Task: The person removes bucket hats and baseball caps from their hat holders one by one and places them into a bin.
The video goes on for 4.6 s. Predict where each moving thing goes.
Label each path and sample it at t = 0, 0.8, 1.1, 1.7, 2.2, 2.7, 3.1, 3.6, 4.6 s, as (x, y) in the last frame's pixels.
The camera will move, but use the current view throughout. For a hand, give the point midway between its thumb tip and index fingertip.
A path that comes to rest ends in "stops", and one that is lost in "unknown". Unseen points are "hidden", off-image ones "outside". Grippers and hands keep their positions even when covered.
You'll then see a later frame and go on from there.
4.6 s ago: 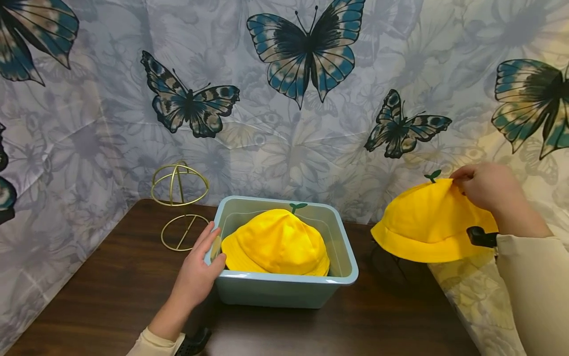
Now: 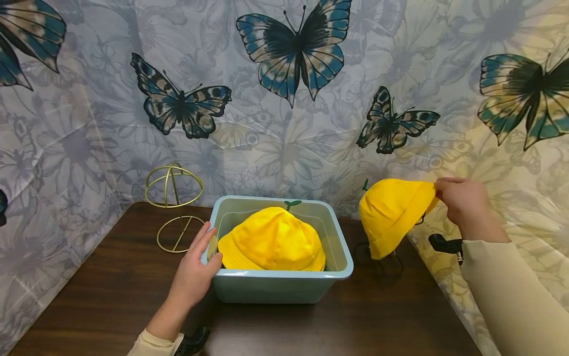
yellow bucket hat with green sprout: (394, 214) (399, 223) (402, 227) (404, 226) (402, 227) (409, 222) (410, 216) (409, 213) (398, 212)

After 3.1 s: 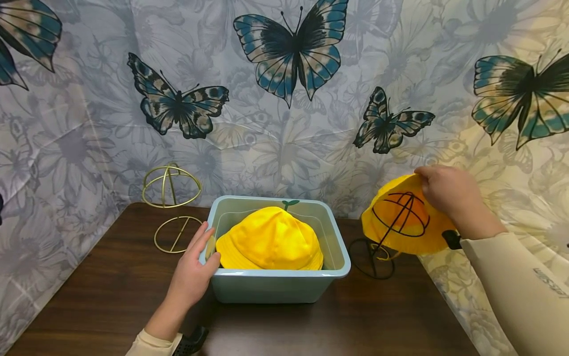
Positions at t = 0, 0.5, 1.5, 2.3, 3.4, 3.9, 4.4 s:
yellow bucket hat with green sprout: (406, 215) (405, 212) (395, 211) (431, 191) hidden (474, 117) (420, 92)
right hand: (427, 175) (430, 173) (428, 175) (492, 167) unknown

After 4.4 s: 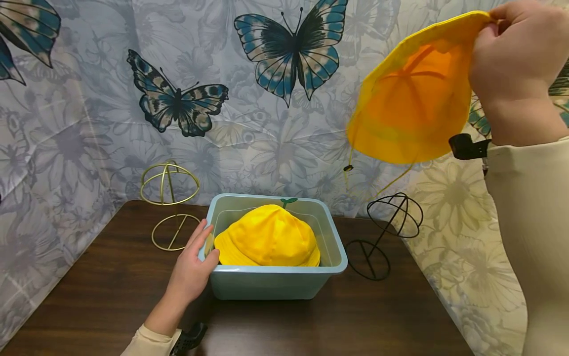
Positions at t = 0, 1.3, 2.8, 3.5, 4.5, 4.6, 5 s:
yellow bucket hat with green sprout: (415, 94) (316, 140) (280, 180) (275, 202) (269, 225) stops
right hand: (498, 13) (358, 79) (310, 156) (295, 239) (295, 203) (286, 199) (274, 208)

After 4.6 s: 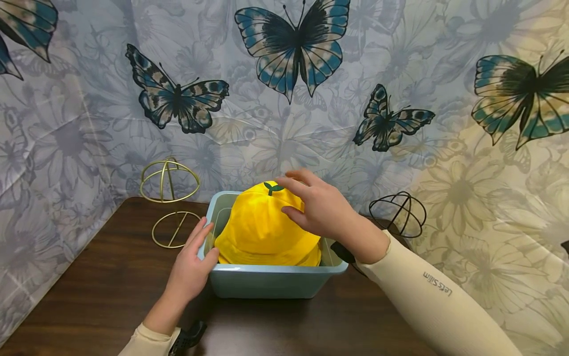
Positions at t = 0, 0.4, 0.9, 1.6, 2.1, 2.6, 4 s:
right hand: (287, 198) (274, 207) (289, 177) (300, 188) (301, 193) (288, 218) unknown

